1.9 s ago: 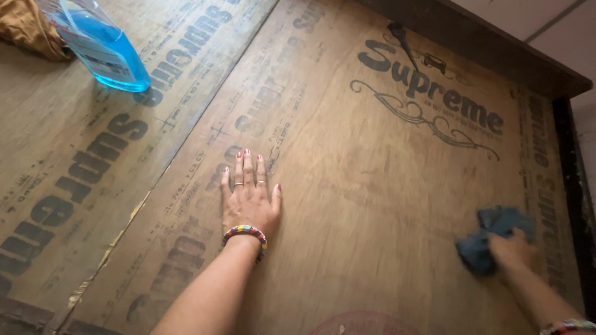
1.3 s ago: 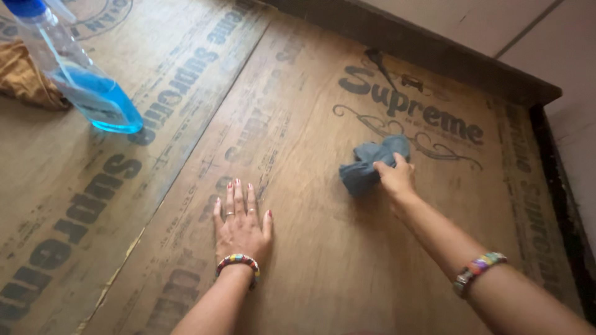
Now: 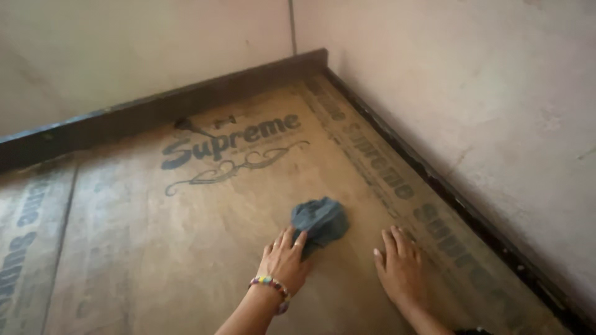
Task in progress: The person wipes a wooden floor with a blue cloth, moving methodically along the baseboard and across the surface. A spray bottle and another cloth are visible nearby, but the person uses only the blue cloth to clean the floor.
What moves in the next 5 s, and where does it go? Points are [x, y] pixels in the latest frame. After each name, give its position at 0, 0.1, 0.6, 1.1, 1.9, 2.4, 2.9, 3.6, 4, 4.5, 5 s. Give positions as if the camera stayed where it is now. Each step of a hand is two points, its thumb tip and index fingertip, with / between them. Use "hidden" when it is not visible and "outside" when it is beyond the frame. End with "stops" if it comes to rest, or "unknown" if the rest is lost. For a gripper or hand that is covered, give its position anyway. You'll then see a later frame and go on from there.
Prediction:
blue cloth: [319, 221] [321, 214] [322, 224] [333, 226] [313, 206] [370, 215] [301, 188] [370, 233] [300, 193] [379, 184] [434, 226]
left hand: [306, 263]/[300, 230] [313, 254]/[314, 223] [317, 255]/[315, 229] [317, 263]/[333, 230] [305, 227]/[308, 209] [370, 245]/[376, 222] [287, 220]/[300, 197] [360, 267]/[379, 246] [285, 228]/[298, 204] [364, 219]/[382, 199] [408, 240]/[428, 225]
right hand: [376, 250]/[387, 230] [377, 248]/[388, 228] [375, 248]/[386, 228] [377, 249]/[387, 228] [376, 246]/[388, 227] [379, 245]/[393, 228] [379, 244]/[391, 224] [397, 243]/[396, 217] [389, 244]/[395, 222] [390, 253]/[394, 233] [397, 254]/[404, 240]

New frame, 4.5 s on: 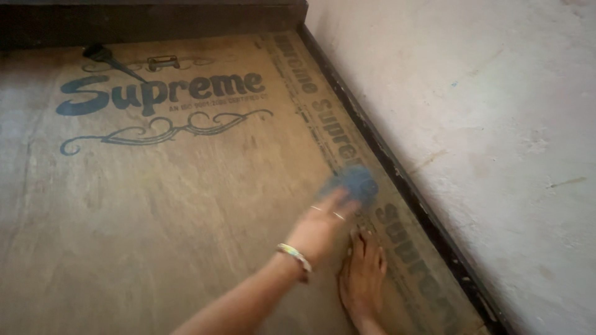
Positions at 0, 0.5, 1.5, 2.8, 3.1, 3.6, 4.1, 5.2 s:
blue cloth: [352, 187] [399, 238] [232, 163] [282, 221] [230, 180] [205, 227] [143, 195] [327, 202]
left hand: [330, 224]/[353, 205] [371, 250]/[393, 236] [216, 202]/[231, 170] [253, 253]/[280, 231] [205, 218]/[225, 192] [154, 271]/[190, 241] [92, 245]/[136, 202] [301, 223]/[321, 207]
right hand: [348, 258]/[354, 236] [354, 258]/[364, 245] [355, 259]/[360, 239] [357, 258]/[361, 239] [355, 256]/[359, 238] [355, 257]/[360, 238] [355, 257]/[359, 240] [354, 255]/[365, 227]

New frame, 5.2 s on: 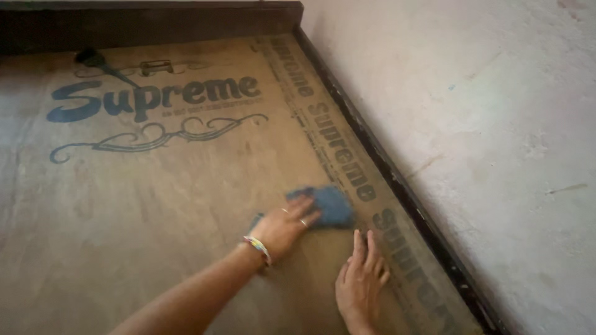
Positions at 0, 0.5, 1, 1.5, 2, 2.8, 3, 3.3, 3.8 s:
blue cloth: [322, 207] [178, 158] [165, 127] [295, 148] [354, 171] [409, 191] [381, 200] [364, 209] [348, 177]
left hand: [296, 228]/[316, 211] [160, 186]/[175, 162] [124, 131]/[144, 128] [267, 152]/[283, 147] [277, 159]/[295, 149] [257, 179]/[273, 166] [222, 186]/[237, 172] [188, 195]/[201, 179] [83, 184]/[98, 169]
right hand: [349, 260]/[360, 232] [347, 262]/[356, 237] [351, 259]/[358, 241] [299, 126]/[298, 134] [349, 159]/[361, 143] [405, 184]/[411, 157] [389, 193]/[396, 170] [363, 206]/[375, 187] [333, 197]/[353, 184]

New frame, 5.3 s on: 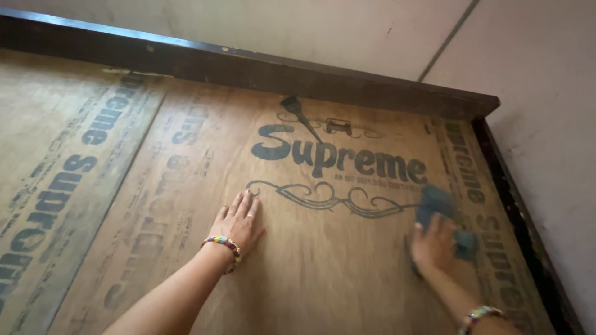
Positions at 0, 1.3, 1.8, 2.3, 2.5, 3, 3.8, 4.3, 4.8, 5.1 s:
blue cloth: [441, 214] [298, 204] [188, 238] [183, 267] [205, 208] [123, 327] [123, 250] [163, 232] [195, 267] [223, 310]
left hand: [262, 231]/[256, 197] [156, 250]/[180, 209] [148, 221]/[158, 212] [148, 238]/[149, 236] [146, 239]/[148, 240] [119, 252]/[126, 236] [96, 223]/[101, 219] [121, 262]/[132, 236] [140, 238]/[149, 215] [154, 240]/[166, 215]
right hand: [418, 225]/[439, 214] [295, 221]/[310, 207] [211, 265]/[196, 245] [230, 281]/[194, 276] [230, 223]/[212, 209] outside [157, 257]/[132, 244] [204, 247]/[165, 236] [237, 274]/[210, 268] [268, 325]/[234, 319]

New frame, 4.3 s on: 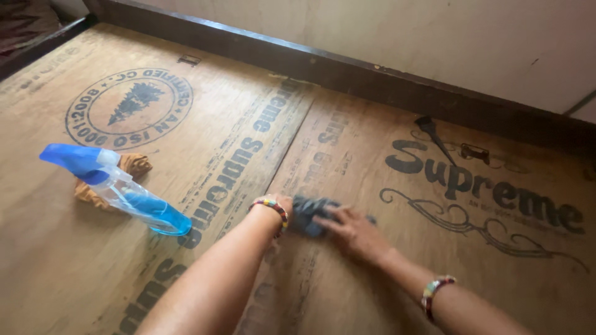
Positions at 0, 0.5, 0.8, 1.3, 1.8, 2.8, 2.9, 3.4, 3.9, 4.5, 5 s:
blue cloth: [315, 215] [344, 252] [358, 298] [377, 199] [393, 289] [569, 250] [568, 270] [434, 193] [506, 203] outside [459, 197]
left hand: [277, 231]/[283, 212] [291, 216]/[297, 199] [299, 220]/[308, 202] [320, 227]/[325, 213] [320, 224]/[327, 208] [336, 226]/[345, 204] [346, 218]/[351, 203] [353, 225]/[362, 207] [357, 227]/[366, 202] [418, 237]/[425, 215] [380, 237]/[390, 208]
right hand: [343, 237]/[317, 219] [379, 270]/[362, 256] [399, 326]/[370, 309] [412, 225]/[389, 202] [427, 317]/[407, 294] [584, 270]/outside [563, 287]/[593, 282] [409, 214]/[428, 202] [502, 212]/[530, 200] outside [443, 219]/[459, 205]

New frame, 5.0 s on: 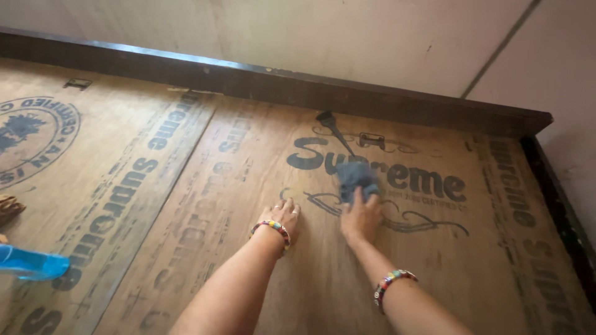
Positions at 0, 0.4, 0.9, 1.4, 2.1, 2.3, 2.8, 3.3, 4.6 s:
blue cloth: [358, 182] [380, 170] [508, 238] [467, 205] [355, 165] [422, 159] [526, 229] [381, 168] [362, 153]
black brush with thin handle: [332, 128] [332, 128] [332, 128] [332, 128] [332, 128] [332, 128] [332, 128] [332, 128] [350, 121]
left hand: [288, 234]/[296, 204] [319, 222]/[323, 198] [366, 237]/[370, 207] [346, 252]/[355, 224] [339, 179]/[350, 160] [342, 178]/[348, 163] [326, 188]/[330, 173] [340, 180]/[355, 163] [343, 143]/[325, 136]
right hand: [347, 206]/[359, 189] [390, 175]/[400, 161] [502, 234]/[541, 228] [449, 217]/[472, 203] [365, 174]/[372, 155] [426, 174]/[439, 156] [503, 239]/[524, 229] [387, 193]/[383, 174] [369, 174]/[364, 157]

